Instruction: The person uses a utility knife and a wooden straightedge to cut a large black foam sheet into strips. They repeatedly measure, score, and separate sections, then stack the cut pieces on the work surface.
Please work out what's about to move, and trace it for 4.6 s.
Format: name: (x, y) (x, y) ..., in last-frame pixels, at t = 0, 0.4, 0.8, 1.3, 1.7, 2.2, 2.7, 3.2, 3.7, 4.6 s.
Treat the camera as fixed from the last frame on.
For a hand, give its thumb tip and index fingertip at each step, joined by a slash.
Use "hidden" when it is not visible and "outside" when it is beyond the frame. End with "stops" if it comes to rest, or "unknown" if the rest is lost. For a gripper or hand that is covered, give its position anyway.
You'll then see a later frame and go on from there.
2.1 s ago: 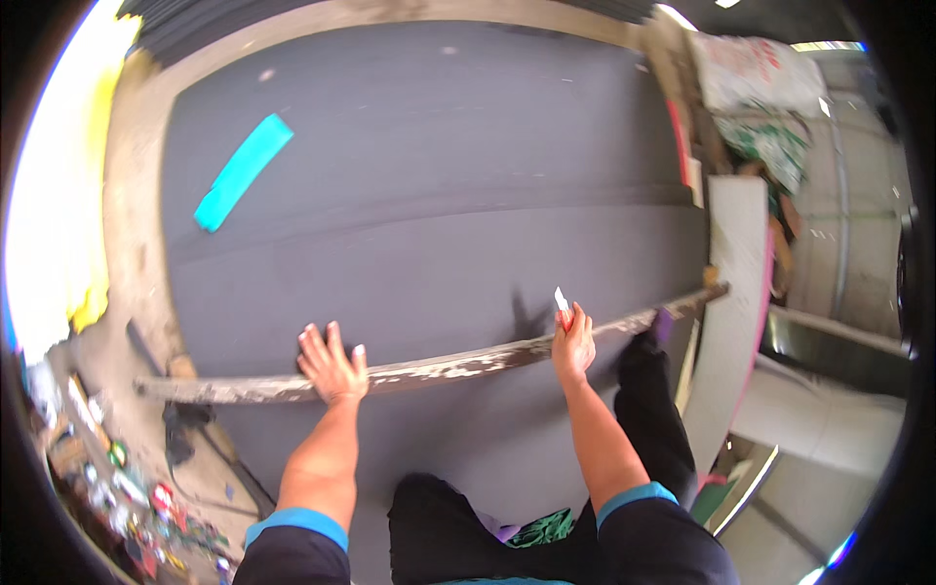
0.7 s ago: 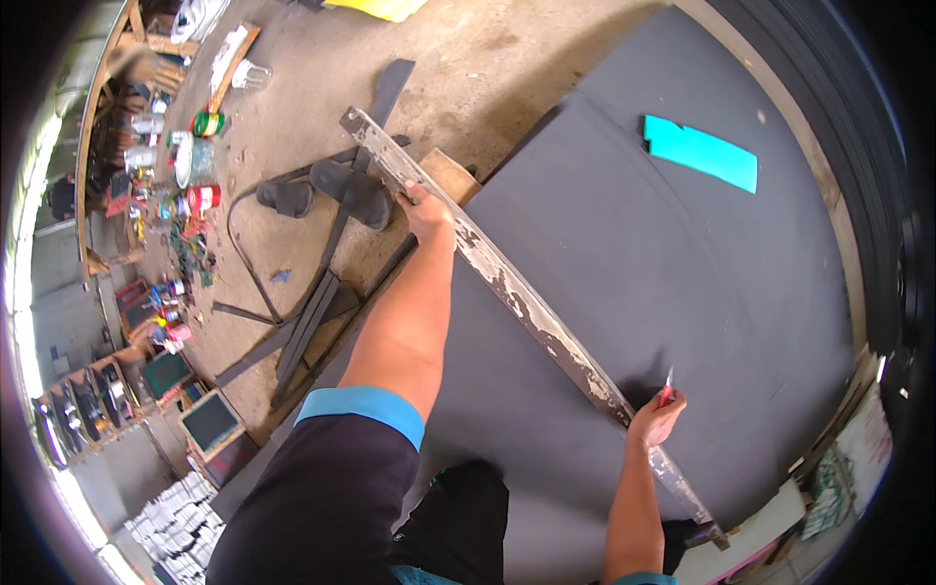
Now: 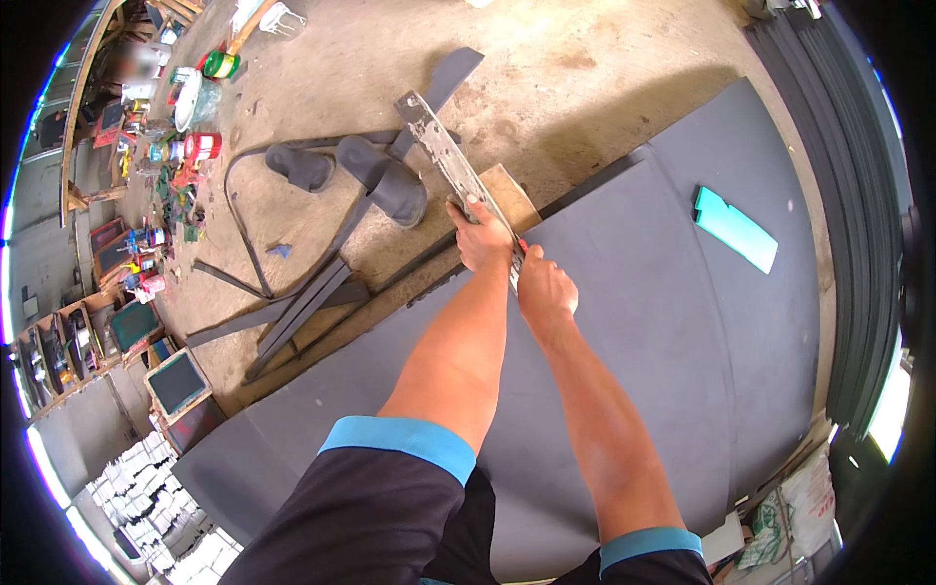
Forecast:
red utility knife: (522, 246) (518, 244) (565, 335) (607, 426) (624, 471) (638, 493) (638, 488) (629, 479) (628, 478) (649, 532)
worn wooden straightedge: (475, 197) (464, 188) (541, 328) (550, 374) (550, 395) (551, 393) (610, 447) (607, 461) (604, 468) (590, 471)
left hand: (468, 196)/(446, 205) (465, 194)/(443, 202) (454, 186)/(432, 197) (431, 174)/(428, 189) (422, 162)/(416, 185) (416, 145)/(410, 164) (617, 398)/(628, 376) (626, 409)/(636, 385) (621, 405)/(634, 384) (611, 393)/(624, 372)
right hand: (532, 274)/(539, 268) (523, 271)/(534, 264) (572, 368)/(578, 356) (611, 452)/(619, 440) (629, 491)/(634, 482) (642, 509)/(645, 504) (641, 505)/(645, 499) (626, 494)/(631, 486) (620, 500)/(631, 486) (649, 544)/(653, 538)

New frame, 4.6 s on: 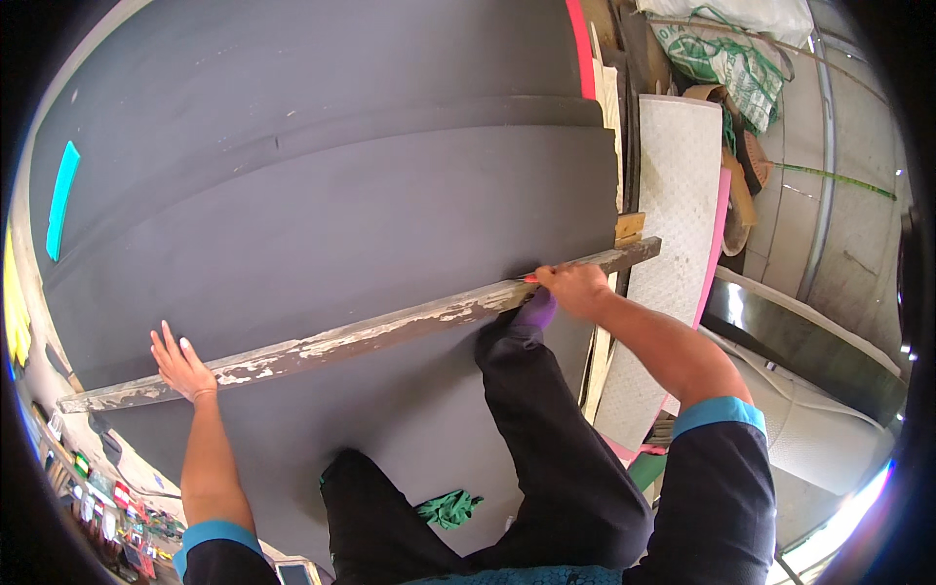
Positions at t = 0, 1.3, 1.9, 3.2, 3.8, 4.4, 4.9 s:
red utility knife: (532, 278) (466, 242) (355, 253) (182, 338) (127, 357) (140, 336) (167, 364)
worn wooden straightedge: (358, 336) (310, 341) (283, 344) (303, 323) stops
left hand: (180, 339)/(161, 322) (198, 321)/(171, 307) (205, 319)/(173, 305) (163, 360)/(141, 335) (87, 359)/(95, 353) (166, 367)/(153, 364) (171, 373)/(154, 358)
right hand: (559, 286)/(554, 273) (479, 253)/(485, 252) (363, 272)/(374, 268) (188, 350)/(201, 342) (136, 367)/(134, 354) (149, 345)/(149, 330) (193, 363)/(167, 359)

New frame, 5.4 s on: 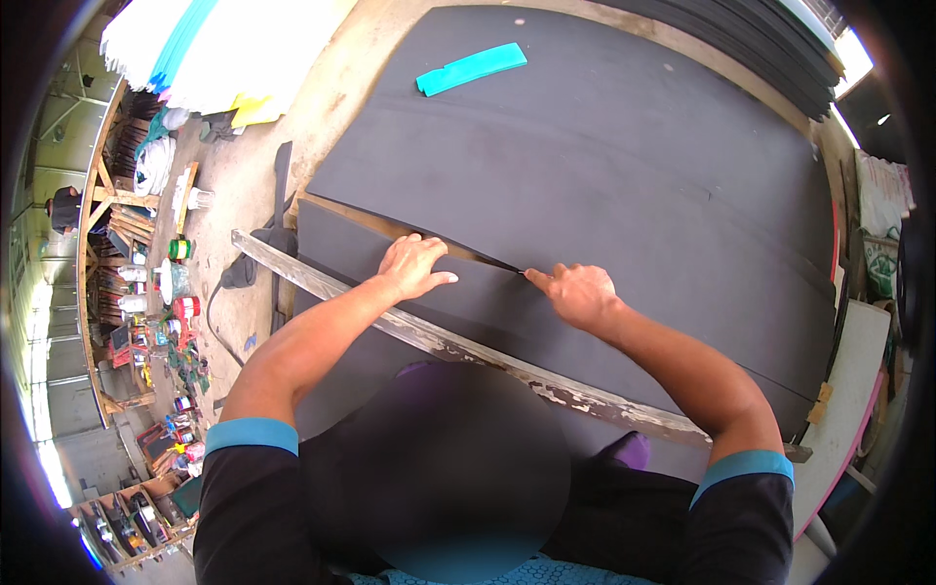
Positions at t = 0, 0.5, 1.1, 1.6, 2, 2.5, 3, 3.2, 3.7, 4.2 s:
red utility knife: (529, 275) (618, 309) (629, 313) (640, 322) (671, 334) (646, 325) (662, 332) (679, 339) (720, 353) (686, 344)
left hand: (453, 278)/(439, 253) (452, 278)/(433, 252) (585, 332)/(565, 303) (581, 329)/(559, 302) (581, 328)/(556, 302) (581, 329)/(556, 301) (579, 330)/(554, 300) (580, 330)/(555, 300) (608, 341)/(582, 308) (636, 352)/(622, 329)
right hand: (559, 292)/(535, 269) (646, 323)/(622, 304) (659, 328)/(632, 309) (667, 337)/(644, 317) (693, 348)/(672, 328) (672, 342)/(649, 320) (685, 347)/(664, 327) (700, 353)/(681, 333) (739, 367)/(723, 345) (708, 357)/(692, 337)

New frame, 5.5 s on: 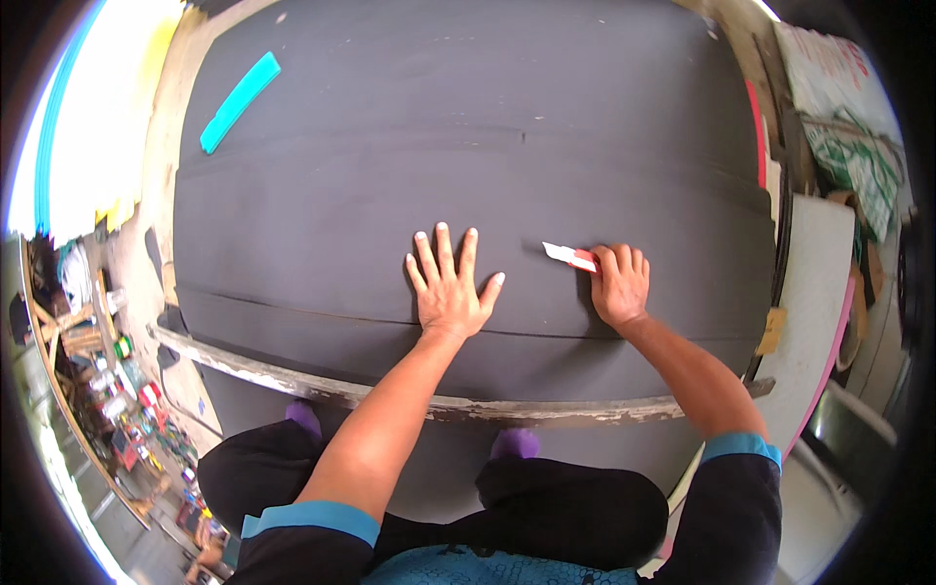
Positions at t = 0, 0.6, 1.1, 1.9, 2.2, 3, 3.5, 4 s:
red utility knife: (576, 257) (575, 259) (576, 255) (628, 276) (609, 300) (589, 336) (686, 336) (674, 340)
long black foam strip: (461, 241) (458, 252) (463, 252) (477, 176) stops
left hand: (496, 276)/(469, 229) (499, 283)/(473, 236) (500, 277)/(473, 231) (475, 318)/(433, 290) (533, 334)/(489, 304) (544, 338)/(511, 315) (545, 340)/(509, 314) (621, 348)/(600, 324)
right hand: (593, 267)/(594, 250) (594, 272)/(594, 251) (595, 268)/(594, 246) (632, 275)/(636, 266) (617, 293)/(614, 273) (617, 330)/(581, 314) (700, 334)/(675, 316) (689, 337)/(667, 320)

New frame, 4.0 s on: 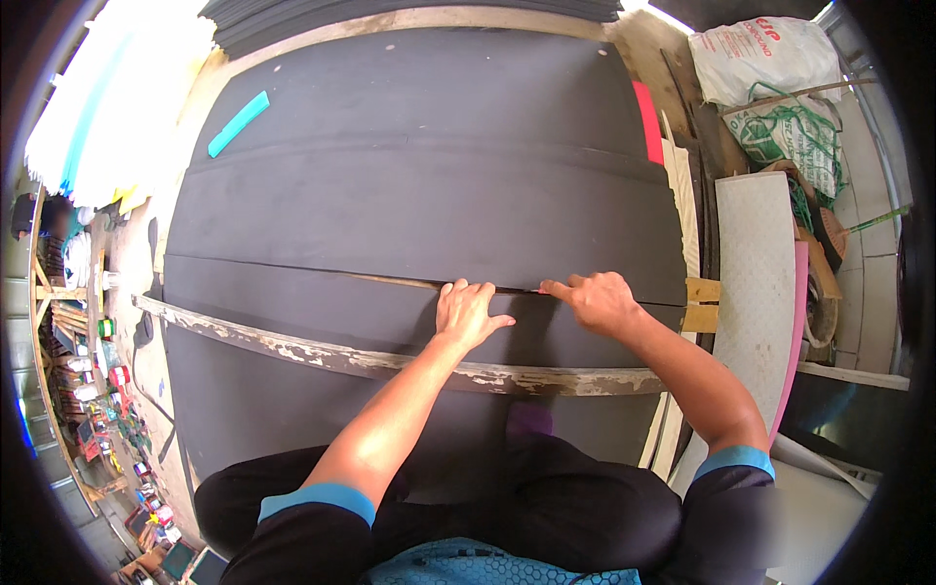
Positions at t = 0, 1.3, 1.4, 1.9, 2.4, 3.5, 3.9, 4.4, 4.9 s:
red utility knife: (546, 290) (644, 297) (643, 300) (676, 304) (700, 292) (417, 351) stops
long black foam strip: (417, 219) (417, 219) (417, 219) (417, 219) (417, 219) (403, 201) (411, 178) (428, 195) (451, 261)
left hand: (510, 321)/(486, 297) (550, 327)/(524, 301) (552, 329)/(528, 303) (548, 331)/(522, 307) (516, 330)/(517, 288) (359, 288)/(353, 251) (306, 238)/(298, 206) (311, 203)/(313, 179) (320, 242)/(340, 222)
right hand: (576, 298)/(549, 284) (669, 310)/(643, 294) (665, 312)/(640, 297) (689, 312)/(674, 305) (709, 307)/(708, 289) (474, 273)/(461, 232) (479, 218)/(462, 195) (535, 200)/(538, 183) (542, 239)/(527, 218)

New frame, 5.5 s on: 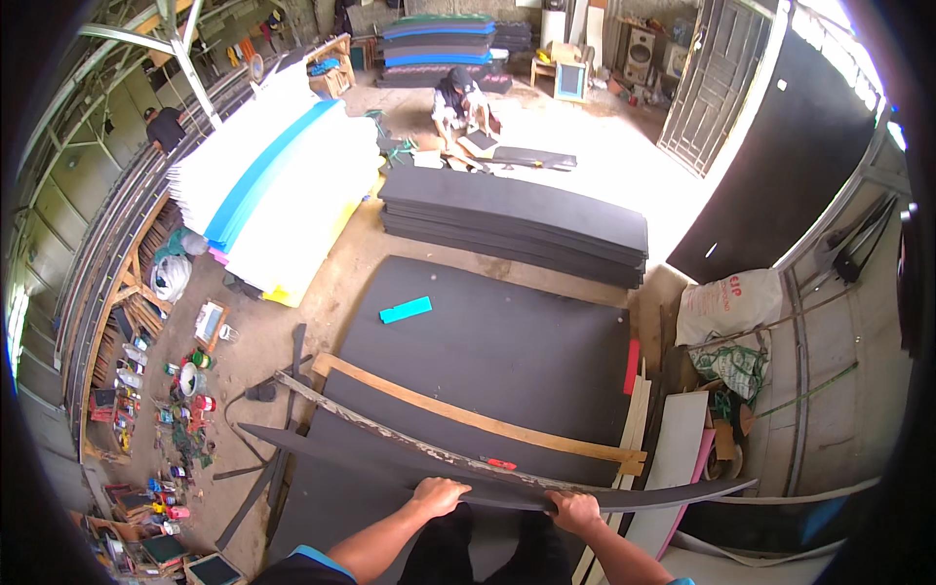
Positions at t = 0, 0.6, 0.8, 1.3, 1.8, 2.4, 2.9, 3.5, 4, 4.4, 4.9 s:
long black foam strip: (494, 487) (450, 457) (449, 440) (492, 345) (506, 253) (497, 206) (495, 166) (497, 204) (489, 209) stops
left hand: (457, 498)/(468, 486) (410, 467)/(432, 452) (408, 452)/(432, 439) (455, 365)/(473, 351) (460, 272)/(478, 261) (436, 222)/(452, 214) (443, 180)/(460, 174) (450, 218)/(471, 209) (447, 225)/(470, 216) (452, 233)/(467, 219) (457, 235)/(466, 218)
right hand: (548, 512)/(551, 493) (528, 485)/(505, 465) (528, 468)/(505, 447) (556, 367)/(536, 351) (578, 272)/(558, 258) (573, 222)/(557, 211) (562, 185)/(547, 176) (551, 235)/(536, 221) (543, 249)/(534, 226) (539, 252)/(530, 227) (535, 253)/(526, 228)

